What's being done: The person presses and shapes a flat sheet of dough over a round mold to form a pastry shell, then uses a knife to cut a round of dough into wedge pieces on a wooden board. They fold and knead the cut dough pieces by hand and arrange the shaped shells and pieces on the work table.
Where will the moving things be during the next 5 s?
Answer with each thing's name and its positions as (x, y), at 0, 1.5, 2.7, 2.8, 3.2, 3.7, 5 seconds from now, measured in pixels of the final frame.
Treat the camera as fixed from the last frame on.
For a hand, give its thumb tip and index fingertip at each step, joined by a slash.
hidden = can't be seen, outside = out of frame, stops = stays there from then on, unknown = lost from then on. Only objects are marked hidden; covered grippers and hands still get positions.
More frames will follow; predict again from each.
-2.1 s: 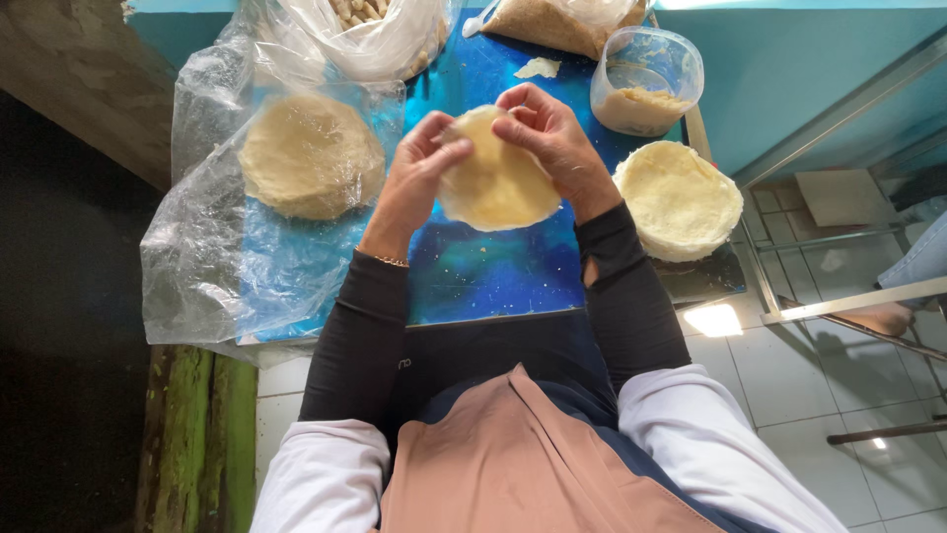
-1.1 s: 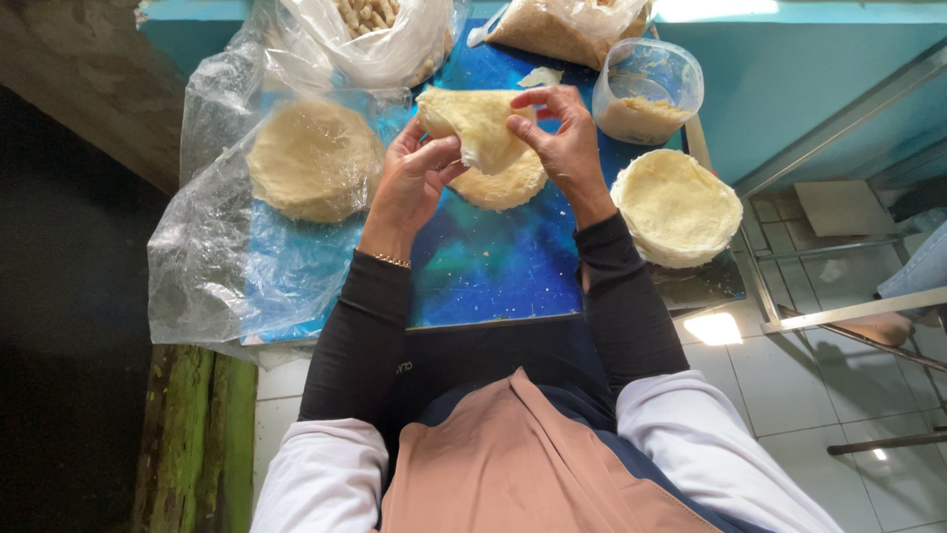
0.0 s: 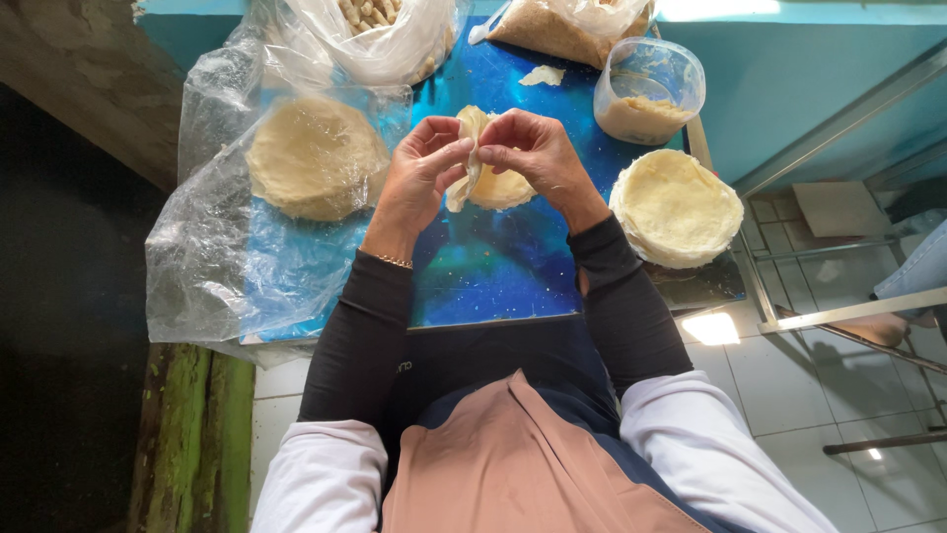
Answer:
thin round pastry wrapper: (468, 155) (468, 168) (488, 156) (488, 152) (494, 141) (520, 120) (493, 157)
thin round pastry wrapper: hidden hidden hidden hidden hidden (431, 128) (463, 269)
left hand: (465, 143)/(459, 128) (465, 142)/(459, 125) (452, 132)/(452, 124) (453, 134)/(454, 127) (449, 135)/(446, 134) (375, 113)/(371, 114) (464, 148)/(466, 127)
right hand: (483, 153)/(485, 143) (485, 143)/(479, 147) (515, 123)/(512, 121) (513, 119)/(508, 121) (512, 99)/(512, 112) (560, 81)/(553, 90) (512, 112)/(506, 117)

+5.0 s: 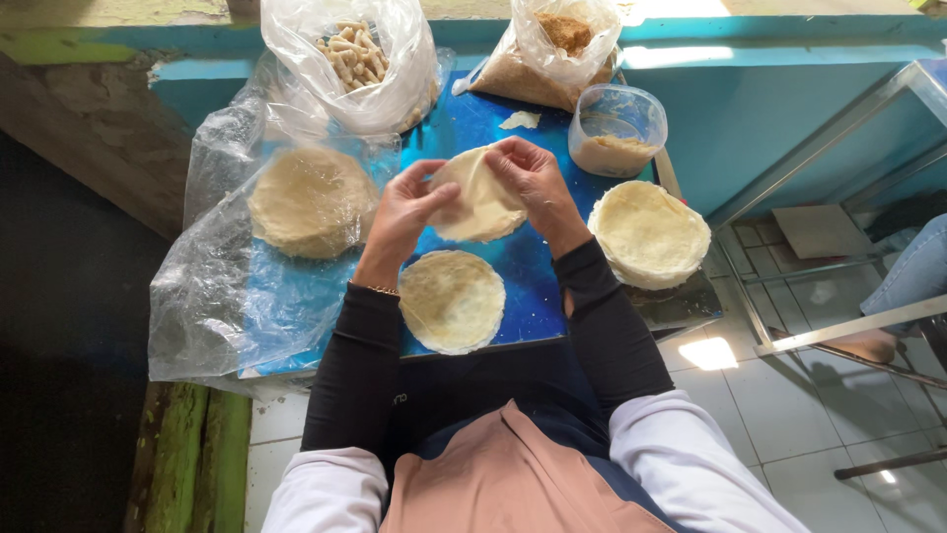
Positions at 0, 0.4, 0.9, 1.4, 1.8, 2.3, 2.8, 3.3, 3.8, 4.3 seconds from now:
thin round pastry wrapper: (478, 194) (484, 185) (479, 191) (477, 195) (466, 170) stops
thin round pastry wrapper: (451, 301) (451, 301) (451, 301) (451, 301) (451, 301) (457, 306) (482, 194) (482, 187) (490, 176) (474, 205)
left hand: (452, 187)/(452, 169) (451, 182)/(446, 164) (439, 181)/(438, 164) (437, 189)/(435, 169) (437, 193)/(436, 168) (425, 167)/(431, 155) (442, 176)/(458, 180) (444, 177)/(449, 176) (444, 176)/(450, 180) (458, 179)/(457, 172)
right hand: (495, 153)/(490, 158) (501, 148)/(506, 145) (501, 163)/(501, 146) (500, 165)/(498, 152) (506, 164)/(504, 150) (440, 272)/(440, 255) (495, 151)/(500, 147) (496, 149)/(500, 143) (513, 142)/(515, 128) (496, 163)/(486, 151)

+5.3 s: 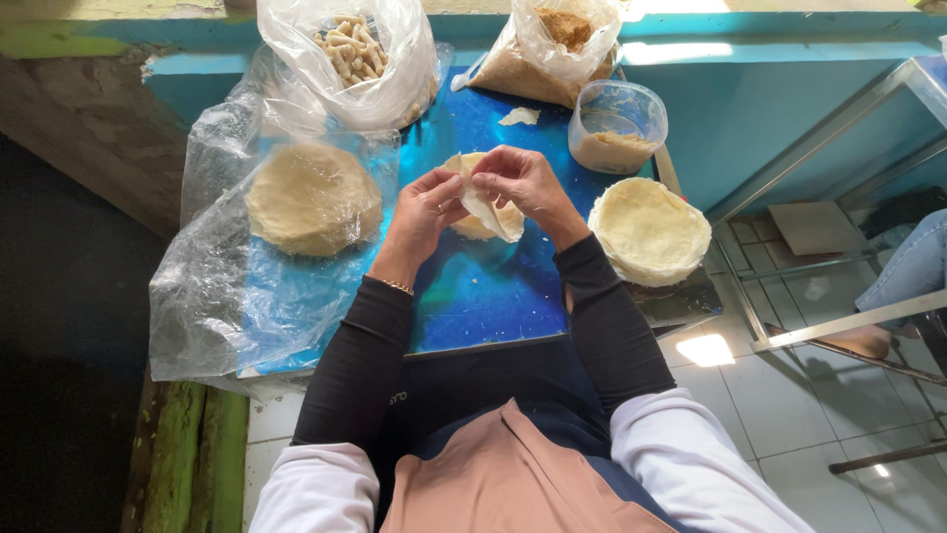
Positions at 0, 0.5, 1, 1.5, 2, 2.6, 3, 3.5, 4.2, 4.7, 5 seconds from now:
thin round pastry wrapper: (485, 207) (492, 222) (494, 222) (493, 225) (492, 226) (483, 196) (483, 217) (476, 218) (472, 217) (471, 214) (465, 194)
left hand: (455, 178)/(464, 178) (466, 187)/(470, 186) (467, 187)/(473, 186) (454, 177)/(465, 191) (473, 191)/(475, 197) (443, 176)/(448, 184) (464, 176)/(462, 179) (477, 189)/(473, 181) (465, 176)/(461, 172) (457, 174)/(460, 178) (447, 169)/(443, 172)
right hand: (477, 179)/(475, 176) (470, 187)/(478, 188) (475, 182)/(477, 187) (475, 193)/(474, 195) (476, 191)/(478, 195) (486, 175)/(486, 178) (471, 194)/(474, 187) (464, 192)/(482, 178) (462, 180)/(464, 162) (458, 180)/(467, 157) (473, 166)/(472, 152)

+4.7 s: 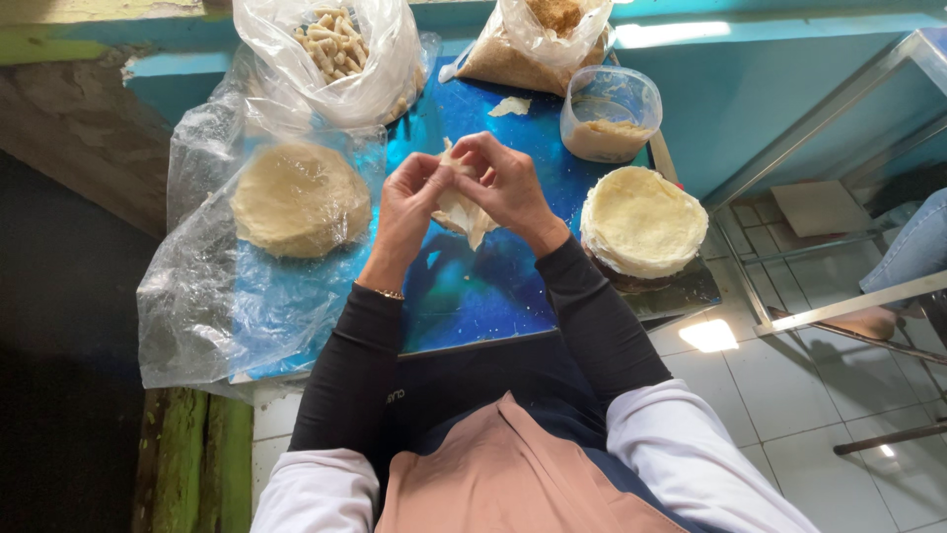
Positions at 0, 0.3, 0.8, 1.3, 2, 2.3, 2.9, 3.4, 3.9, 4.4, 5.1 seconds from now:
thin round pastry wrapper: (465, 207) (458, 187) (448, 177) (450, 203) (428, 175) (414, 171) (357, 179) (361, 179) (362, 180) (364, 180) (439, 163)
thin round pastry wrapper: hidden hidden (473, 166) (479, 167) (490, 169) (496, 160) (495, 177) (461, 197) (461, 187) (473, 176) (473, 176)
left hand: (448, 167)/(452, 171) (438, 163)/(434, 166) (418, 152)/(424, 154) (453, 168)/(444, 164) (391, 149)/(394, 158) (366, 144)/(373, 159) (324, 143)/(332, 155) (325, 143)/(334, 154) (330, 144)/(338, 155) (337, 142)/(343, 153) (411, 157)/(409, 144)
right hand: (449, 174)/(457, 150) (464, 158)/(463, 145) (471, 149)/(477, 147) (445, 165)/(460, 155) (499, 122)/(517, 131) (521, 110)/(536, 124) (511, 124)/(516, 130) (481, 148)/(485, 149) (482, 138)/(486, 138) (485, 148)/(489, 123) (435, 211)/(431, 141)

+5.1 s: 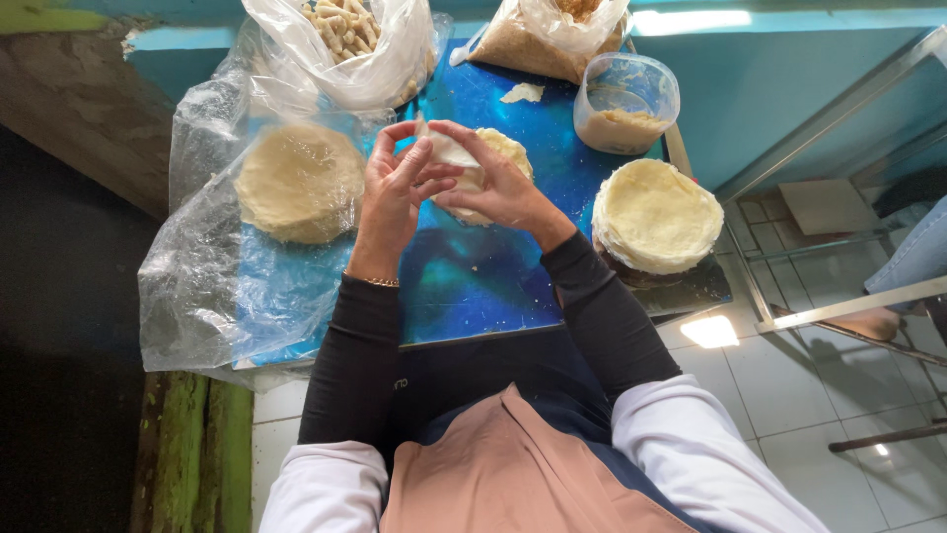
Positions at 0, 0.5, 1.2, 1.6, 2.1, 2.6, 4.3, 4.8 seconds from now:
thin round pastry wrapper: (448, 150) (480, 180) (482, 164) (478, 169) stops
left hand: (419, 143)/(418, 129) (447, 162)/(454, 162) (448, 136)/(445, 135) (444, 147)/(438, 145) (438, 155)/(430, 140) (476, 170)/(476, 156) (501, 242)/(507, 214) (500, 245)/(508, 222)
right hand: (443, 199)/(441, 127) (499, 129)/(483, 130) (494, 120)/(500, 122) (487, 130)/(494, 128) (492, 134)/(501, 130) (494, 148)/(490, 145) unknown

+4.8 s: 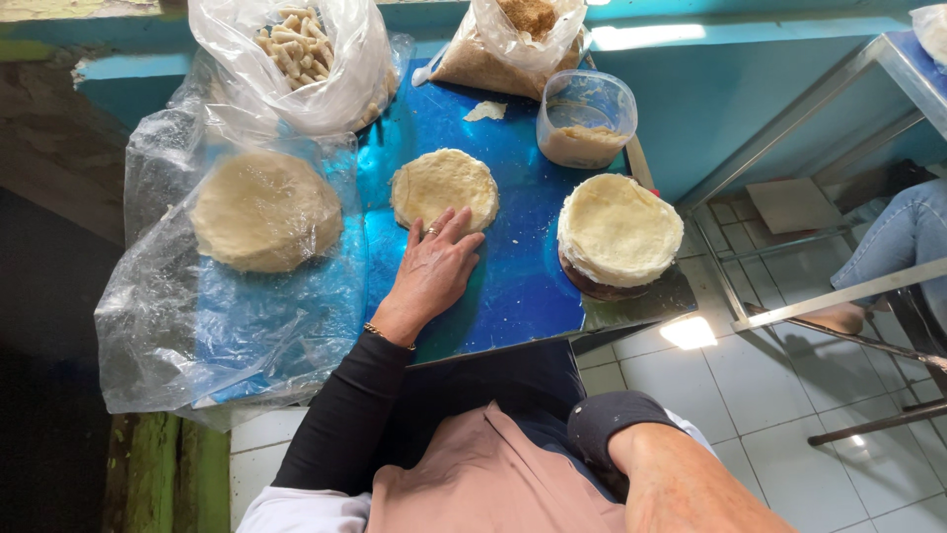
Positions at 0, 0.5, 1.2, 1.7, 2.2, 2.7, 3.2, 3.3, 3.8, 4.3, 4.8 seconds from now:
stack of pastry wrappers on a dark round base: (620, 231) (620, 231) (620, 231) (618, 232) (592, 233) (591, 232) (588, 242) stops
small bunch of round pastry wrappers: hidden hidden hidden hidden hidden (587, 226) (586, 228) (585, 228) (586, 220) (625, 177) (496, 140)
left hand: (472, 261)/(479, 237) (472, 262)/(479, 238) (491, 275)/(497, 248) (562, 277)/(548, 230) (538, 280)/(519, 236) (553, 217)/(526, 183) (534, 211)/(524, 197) (522, 212)/(517, 199) (552, 244)/(560, 211) (601, 157)/(598, 144) (472, 102)/(464, 87)

